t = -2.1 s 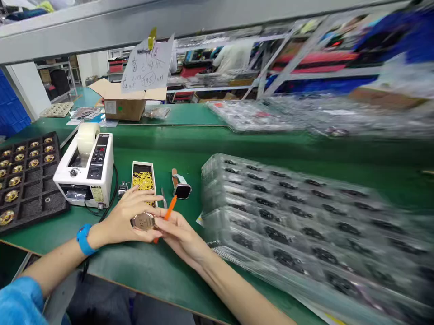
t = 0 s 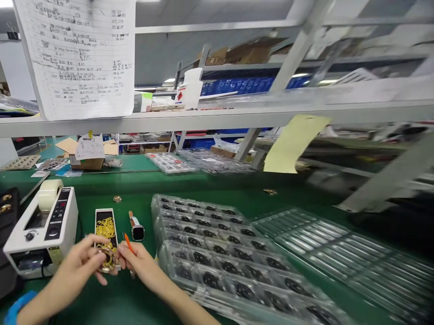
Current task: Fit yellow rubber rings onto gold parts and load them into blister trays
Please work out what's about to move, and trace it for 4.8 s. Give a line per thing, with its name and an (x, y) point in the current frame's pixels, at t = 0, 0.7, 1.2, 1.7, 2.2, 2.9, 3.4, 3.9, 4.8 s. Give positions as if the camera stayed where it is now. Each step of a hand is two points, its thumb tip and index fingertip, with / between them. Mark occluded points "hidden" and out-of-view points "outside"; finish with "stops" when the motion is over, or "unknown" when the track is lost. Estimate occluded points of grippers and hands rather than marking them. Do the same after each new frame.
orange plastic stick: (129, 244) (141, 251) (138, 262) (129, 286) (143, 273) (133, 282) (147, 271) (130, 274) (131, 254)
gold watch case: (107, 260) (106, 247) (105, 246) (104, 247) (109, 252) (110, 255) (105, 259) (111, 263) (96, 243)
left hand: (102, 247)/(104, 240) (108, 252)/(107, 236) (105, 249)/(108, 232) (104, 248)/(106, 233) (115, 260)/(113, 237) (116, 260)/(114, 241) (114, 257)/(112, 249) (119, 268)/(117, 252) (101, 250)/(99, 231)
right hand: (117, 242)/(121, 263) (139, 243)/(121, 251) (126, 259)/(118, 265) (122, 279)/(111, 279) (130, 265)/(122, 265) (122, 272)/(114, 266) (135, 264)/(125, 255) (120, 262)/(116, 262) (119, 251)/(122, 262)

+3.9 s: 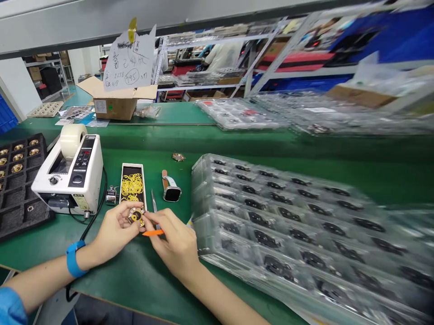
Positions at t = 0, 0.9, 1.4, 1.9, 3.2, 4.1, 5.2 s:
orange plastic stick: (158, 232) (161, 212) (196, 244) (213, 161) (170, 212) (160, 214) (166, 234)
gold watch case: (136, 217) (120, 195) (124, 201) (123, 203) (140, 210) (137, 213) (139, 219)
left hand: (145, 224)/(144, 207) (125, 203)/(124, 184) (126, 207)/(128, 188) (130, 213)/(132, 194) (142, 217)/(147, 201) (147, 216)/(146, 206) (147, 219)/(139, 212)
right hand: (147, 218)/(143, 217) (147, 208)/(148, 217) (182, 209)/(169, 210) (209, 153)/(209, 148) (150, 214)/(150, 220) (146, 212)/(145, 218) (149, 220)/(138, 215)

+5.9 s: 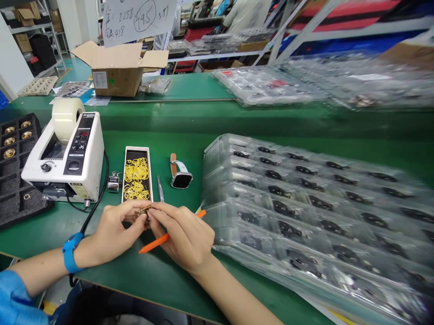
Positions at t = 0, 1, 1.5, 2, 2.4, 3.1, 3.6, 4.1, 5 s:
orange plastic stick: (172, 233) (173, 225) (171, 230) (182, 214) (169, 218) (174, 231) (177, 223) (181, 213) (175, 213)
left hand: (146, 216)/(154, 205) (147, 212)/(141, 208) (146, 218)/(139, 214) (150, 205)/(143, 216) (138, 208)/(151, 203) (47, 197)/(52, 205) (54, 205)/(59, 216) (141, 214)/(134, 228) (142, 211)/(136, 223)
right hand: (152, 214)/(147, 213) (153, 210)/(149, 217) (148, 215)/(155, 232) (154, 200)/(162, 226) (150, 202)/(153, 222) (151, 216)/(153, 222) (150, 215)/(150, 223) (162, 210)/(157, 218) (161, 210)/(161, 220)

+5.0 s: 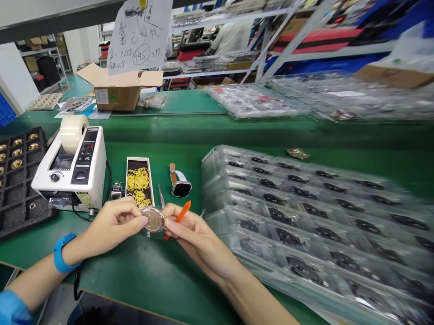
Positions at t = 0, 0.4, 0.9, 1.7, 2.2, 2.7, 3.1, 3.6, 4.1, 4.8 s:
orange plastic stick: (178, 220) (177, 219) (178, 220) (187, 206) (148, 155) (227, 219) (203, 222) (173, 238) (159, 260) (173, 241)
gold watch case: (153, 219) (151, 219) (153, 220) (147, 217) (164, 183) (182, 148) stops
gold watch case: (16, 163) (16, 163) (16, 163) (16, 163) (13, 157) (8, 146) (136, 201) (134, 200) (127, 199) (139, 208)
left hand: (147, 219)/(141, 230) (145, 218)/(138, 230) (145, 217)/(148, 215) (76, 258)/(73, 223) (20, 170)/(19, 169) (9, 148)/(10, 151) (141, 196)/(139, 192) (137, 199)/(139, 189) (138, 204)/(132, 190) (148, 212)/(144, 197)
right hand: (164, 218)/(165, 228) (161, 218)/(162, 228) (163, 219)/(162, 229) (158, 210)/(163, 218) (134, 158)/(136, 163) (196, 196)/(175, 208) (196, 201)/(169, 212) (154, 223)/(145, 225) (151, 248)/(137, 243) (156, 223)/(148, 221)

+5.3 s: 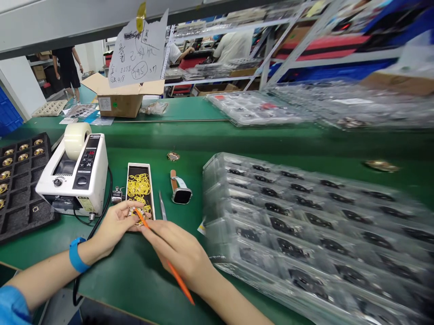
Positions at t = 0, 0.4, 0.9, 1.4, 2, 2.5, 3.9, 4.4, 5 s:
orange plastic stick: (165, 255) (196, 250) (173, 251) (166, 252) (167, 229) (159, 230) (228, 170) (176, 210) (172, 213)
gold watch case: (135, 216) (133, 217) (134, 215) (136, 214) (144, 222) (145, 222) (130, 212) (134, 212) (142, 215)
left hand: (146, 217)/(144, 206) (145, 220)/(139, 211) (148, 222)/(142, 205) (147, 228)/(143, 205) (148, 239)/(151, 211) (145, 233)/(153, 211) (135, 215)/(135, 200) (141, 217)/(143, 197) (148, 222)/(150, 201)
right hand: (156, 238)/(141, 231) (171, 231)/(155, 226) (154, 233)/(146, 231) (154, 234)/(140, 227) (165, 222)/(155, 221) (152, 225)/(151, 232) (237, 173)/(236, 177) (154, 209)/(152, 216) (150, 213)/(150, 219)

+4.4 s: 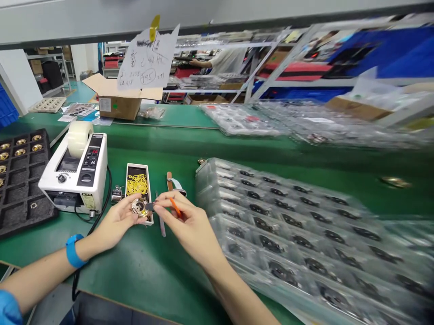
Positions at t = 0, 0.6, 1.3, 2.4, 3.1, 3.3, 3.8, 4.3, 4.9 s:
orange plastic stick: (176, 208) (172, 210) (157, 218) (164, 239) (164, 239) (161, 236) (159, 240) (172, 243) (163, 240)
gold watch case: (140, 208) (146, 212) (139, 214) (141, 221) (141, 223) (140, 221) (140, 220) (137, 225) (135, 222)
black round disc with wires: (149, 207) (147, 211) (140, 211) (141, 218) (141, 220) (140, 218) (140, 218) (138, 222) (136, 220)
left hand: (144, 214)/(144, 195) (149, 219)/(150, 200) (147, 213)/(142, 207) (147, 223)/(147, 212) (145, 225)/(149, 216) (147, 224)/(148, 216) (146, 220)/(137, 220) (147, 225)/(141, 222) (142, 225)/(136, 221)
right hand: (156, 206)/(153, 213) (151, 211)/(151, 217) (147, 213)/(149, 213) (150, 219)/(146, 219) (149, 221)/(145, 221) (148, 220)/(144, 220) (147, 222)/(143, 220) (148, 220)/(144, 223) (147, 220)/(147, 235)

